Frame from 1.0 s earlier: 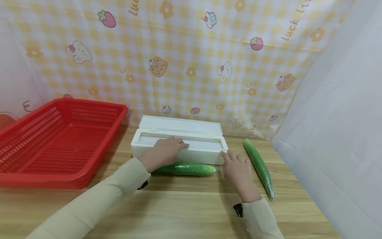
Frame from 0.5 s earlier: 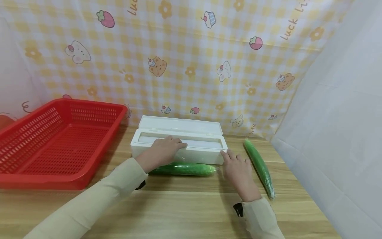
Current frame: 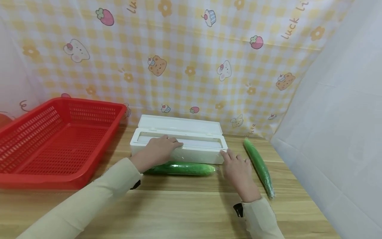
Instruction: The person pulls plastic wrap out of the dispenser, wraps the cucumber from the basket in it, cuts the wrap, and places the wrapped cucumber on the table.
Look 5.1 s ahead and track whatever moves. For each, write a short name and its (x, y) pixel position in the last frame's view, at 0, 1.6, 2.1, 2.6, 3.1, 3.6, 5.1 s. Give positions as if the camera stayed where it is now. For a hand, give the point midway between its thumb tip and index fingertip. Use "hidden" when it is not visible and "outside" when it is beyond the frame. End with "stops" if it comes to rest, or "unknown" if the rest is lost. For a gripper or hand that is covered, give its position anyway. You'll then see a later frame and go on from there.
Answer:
green cucumber in clear plastic wrap: (177, 169) (177, 169) (179, 169) (180, 173) (179, 185) (178, 192) (178, 184)
right hand: (222, 158) (221, 159) (224, 159) (223, 158) (196, 182) (193, 196) (196, 188)

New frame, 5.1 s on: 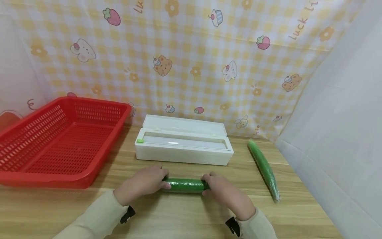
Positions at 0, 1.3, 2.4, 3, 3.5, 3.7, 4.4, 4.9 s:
green cucumber in clear plastic wrap: (183, 185) (183, 179) (184, 181) (188, 169) (201, 159) (205, 166) (202, 173) (192, 170)
left hand: (165, 186) (170, 174) (168, 184) (175, 178) (187, 172) (191, 179) (188, 180) (177, 169)
right hand: (200, 189) (203, 177) (206, 183) (218, 158) (212, 150) (221, 146) (239, 144) (235, 149)

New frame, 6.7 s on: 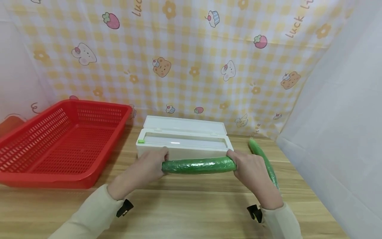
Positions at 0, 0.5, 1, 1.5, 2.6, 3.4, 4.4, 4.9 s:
green cucumber in clear plastic wrap: (194, 166) (193, 165) (196, 165) (197, 165) (197, 165) (196, 165) (194, 177) (195, 177)
left hand: (165, 169) (159, 158) (162, 157) (168, 166) (157, 158) (177, 167) (182, 175) (181, 171)
right hand: (237, 163) (232, 168) (234, 165) (238, 163) (220, 167) (217, 166) (202, 181) (203, 186)

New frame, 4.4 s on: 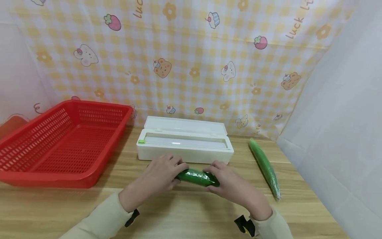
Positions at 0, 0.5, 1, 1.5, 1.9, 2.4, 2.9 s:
green cucumber in clear plastic wrap: (194, 177) (195, 177) (213, 163) (243, 152) (255, 157) (256, 163) (256, 164)
left hand: (182, 175) (182, 171) (160, 149) (158, 154) stops
right hand: (202, 181) (203, 186) (219, 173) (244, 160) (255, 167) (257, 173) (257, 174)

